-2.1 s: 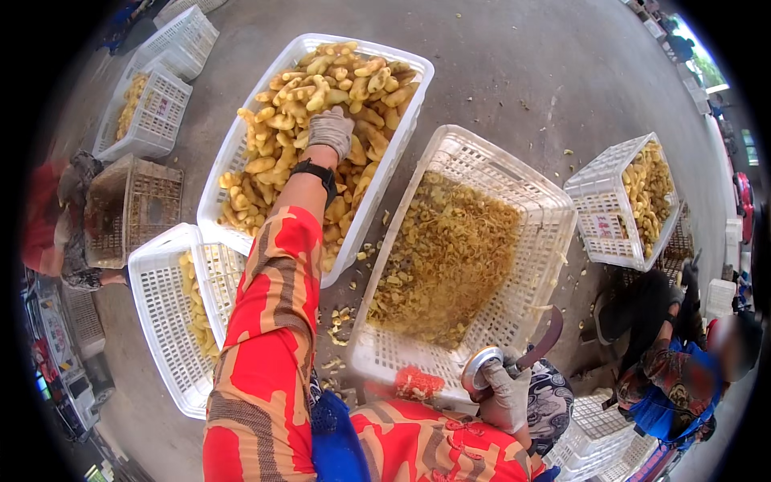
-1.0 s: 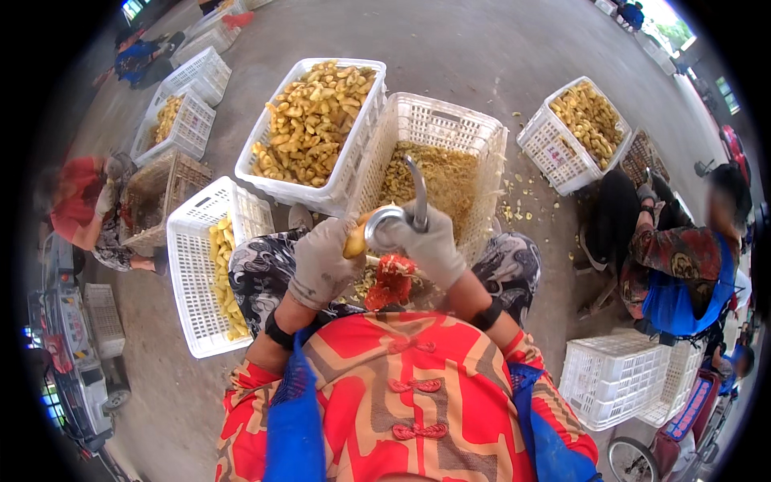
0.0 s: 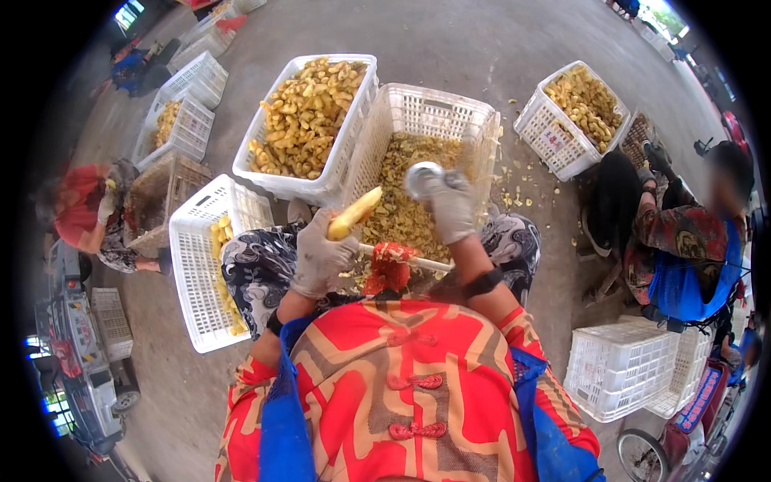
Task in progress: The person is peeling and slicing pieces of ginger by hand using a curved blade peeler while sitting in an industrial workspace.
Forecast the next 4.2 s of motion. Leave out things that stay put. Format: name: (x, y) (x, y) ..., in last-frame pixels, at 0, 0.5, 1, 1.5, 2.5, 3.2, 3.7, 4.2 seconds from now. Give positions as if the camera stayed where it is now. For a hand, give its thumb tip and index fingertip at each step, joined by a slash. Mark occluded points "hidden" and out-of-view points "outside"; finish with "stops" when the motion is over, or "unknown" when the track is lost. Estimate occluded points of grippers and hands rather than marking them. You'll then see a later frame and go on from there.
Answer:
curved knife with round metal peeler: (438, 180) (409, 192) (426, 183) (450, 172) (414, 188) (436, 184) (461, 170) (419, 192)
piece of ginger root: (354, 213) (356, 212) (358, 216) (340, 214) (348, 229) (351, 224) (353, 236) (358, 237)
left hand: (355, 230)/(344, 219) (365, 233)/(364, 220) (349, 217)/(357, 213) (311, 207)/(338, 208) (343, 226)/(353, 219) (340, 224)/(354, 208) (344, 228)/(355, 218) (353, 229)/(373, 221)
right hand: (422, 174)/(426, 173) (397, 199)/(404, 199) (415, 184)/(417, 184) (429, 175)/(437, 182) (392, 195)/(393, 192) (417, 183)/(420, 182) (419, 175)/(420, 174) (396, 190)/(399, 190)

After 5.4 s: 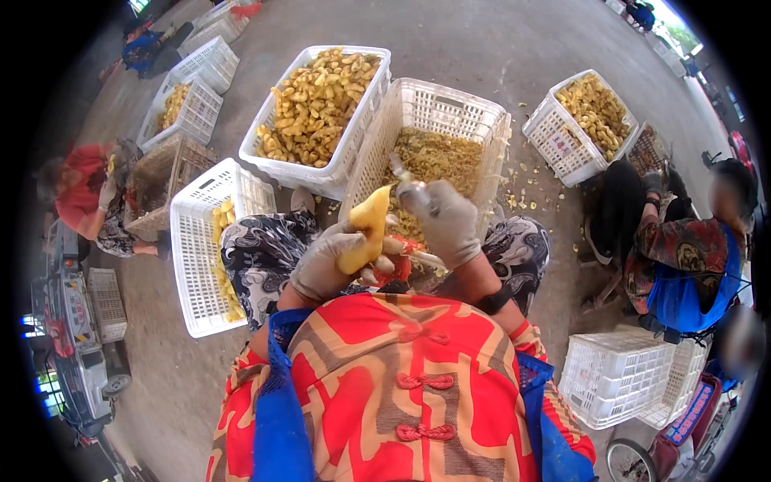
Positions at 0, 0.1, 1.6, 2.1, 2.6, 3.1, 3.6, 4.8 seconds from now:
curved knife with round metal peeler: (412, 193) (398, 207) (387, 218) (385, 222) (384, 219) (381, 220) (437, 179) (419, 193)
piece of ginger root: (366, 229) (364, 228) (363, 226) (361, 224) (359, 224) (358, 221) (346, 221) (360, 232)
left hand: (364, 236)/(387, 221) (365, 236)/(384, 222) (365, 233)/(378, 218) (366, 232)/(378, 220) (363, 233)/(375, 217) (366, 230)/(373, 218) stops
right hand: (412, 202)/(425, 197) (404, 208)/(414, 203) (408, 209)/(409, 210) (403, 211)/(403, 212) (405, 208)/(404, 207) (399, 214)/(404, 212) (440, 183)/(444, 187) (395, 198)/(397, 197)

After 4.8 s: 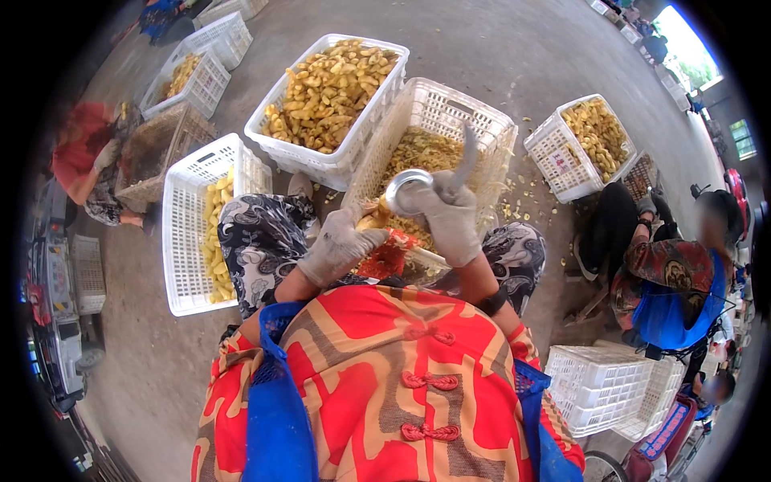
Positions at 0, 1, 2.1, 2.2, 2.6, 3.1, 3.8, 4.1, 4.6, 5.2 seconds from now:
curved knife with round metal peeler: (436, 188) (408, 220) (405, 215) (408, 213) (444, 178) (454, 184) (488, 190) (458, 185) (388, 208) (347, 198)
piece of ginger root: (371, 219) (363, 225) (371, 188) (374, 184) (386, 195) (388, 195) (391, 221) (389, 215) (345, 185) (301, 179)
left hand: (382, 231)/(380, 207) (380, 238)/(381, 220) (369, 214)/(351, 169) (367, 210)/(353, 163) (360, 213)/(369, 171) (359, 209)/(373, 172) (351, 217)/(364, 198) (352, 220)/(362, 194) (351, 208)/(324, 175) (304, 204)/(271, 179)
right hand: (412, 190)/(414, 189) (431, 210)/(435, 211) (394, 221)/(405, 217) (400, 216)/(409, 211) (440, 176)/(438, 173) (448, 188)/(461, 189) (469, 189)/(474, 192) (451, 184)/(456, 186) (377, 214)/(389, 209) (339, 205)/(347, 199)

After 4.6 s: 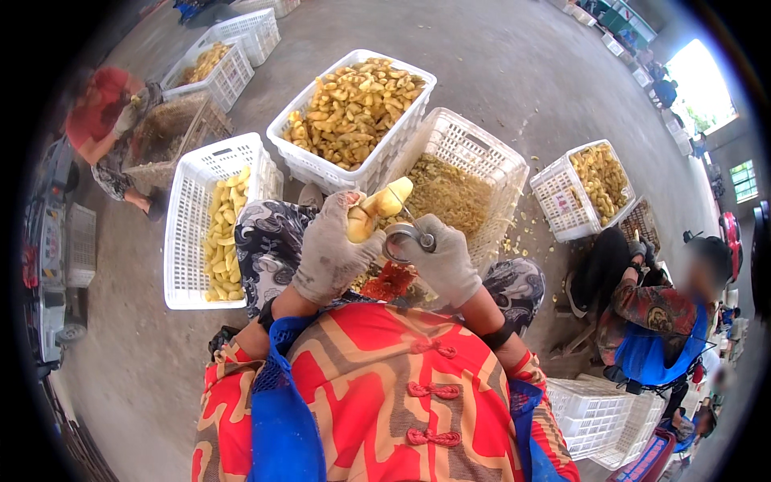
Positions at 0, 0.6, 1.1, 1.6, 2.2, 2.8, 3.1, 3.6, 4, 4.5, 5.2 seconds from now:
curved knife with round metal peeler: (412, 236) (374, 221) (240, 213) (206, 245) (260, 191) (349, 211) (420, 217) (469, 217) (450, 223) (471, 223) (459, 212)
piece of ginger root: (377, 208) (339, 198) (207, 219) (170, 255) (156, 274) (311, 194) (398, 214) (403, 228) (399, 231) (413, 235) (404, 230)
left hand: (380, 232)/(356, 196) (337, 222)/(309, 192) (219, 238)/(196, 227) (176, 270)/(167, 262) (150, 275)/(155, 258) (326, 219)/(326, 179) (408, 236)/(411, 214) (416, 261)/(413, 213) (414, 255)/(415, 225) (423, 234)/(425, 237) (407, 217)/(420, 226)
right hand: (402, 241)/(412, 237) (366, 226)/(373, 222) (234, 224)/(246, 215) (206, 251)/(220, 240) (249, 203)/(257, 200) (363, 219)/(361, 206) (438, 218)/(441, 209) (444, 218)/(447, 215) (434, 224)/(434, 221) (451, 215)/(449, 219) (446, 213)/(445, 211)

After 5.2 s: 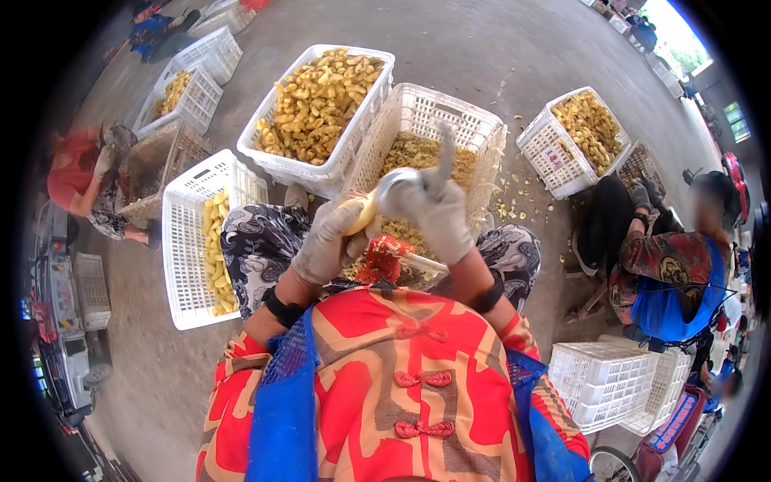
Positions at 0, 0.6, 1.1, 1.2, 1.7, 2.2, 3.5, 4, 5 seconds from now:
curved knife with round metal peeler: (422, 184) (468, 174) (471, 172) (475, 175) (431, 188) (416, 198) (437, 189) (443, 195) (465, 176)
left hand: (356, 200)/(379, 206) (344, 195)/(377, 205) (360, 203)/(377, 215) (344, 192)/(376, 209) (364, 202)/(387, 221) (358, 193)/(381, 202) (359, 212)/(374, 213) (351, 190)/(370, 201) (351, 201)/(364, 196)
right hand: (407, 188)/(406, 186) (445, 172)/(445, 169) (449, 169)/(454, 164) (449, 172)/(455, 166) (407, 188)/(409, 183) (409, 195)/(414, 196) (422, 189)/(424, 183) (413, 195)/(420, 191) (445, 178)/(447, 167)

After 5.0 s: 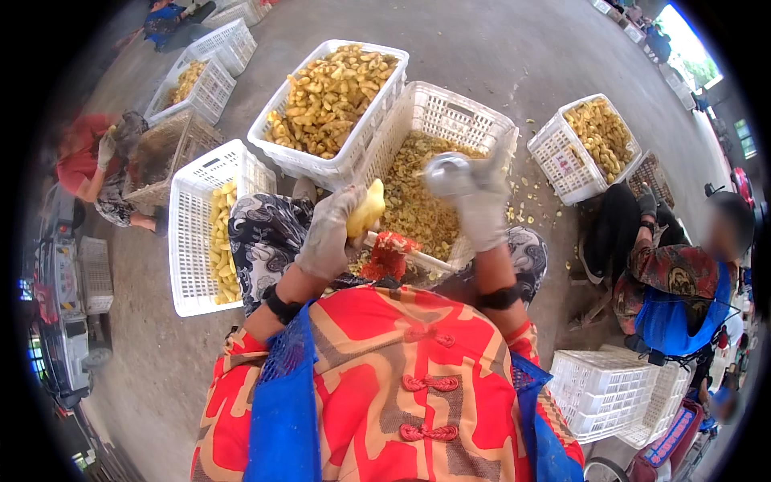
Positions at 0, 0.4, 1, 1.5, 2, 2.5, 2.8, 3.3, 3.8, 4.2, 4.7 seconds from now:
curved knife with round metal peeler: (470, 172) (488, 171) (478, 175) (444, 190) (461, 173) (453, 181) (469, 173) (476, 176) (440, 187) (442, 193) (387, 216)
piece of ginger root: (366, 210) (370, 218) (363, 210) (370, 208) (374, 217) (370, 217) (361, 212) (366, 216) (370, 214) (364, 206) (354, 195)
left hand: (354, 194)/(368, 190) (364, 202)/(382, 203) (351, 189)/(370, 198) (350, 186)/(381, 196) (360, 193)/(390, 213) (355, 198)/(375, 203) (348, 191)/(378, 205) (350, 197)/(367, 199) (358, 185)/(389, 205) (349, 181)/(383, 193) (332, 176)/(365, 178)
right hand: (450, 174)/(452, 163) (465, 169)/(467, 166) (443, 173)/(442, 171) (418, 190)/(423, 182) (440, 171)/(442, 165) (440, 179)/(443, 176) (451, 172)/(452, 170) (448, 174)/(449, 172) (418, 182)/(419, 180) (417, 195)/(424, 192) (390, 220)/(401, 214)

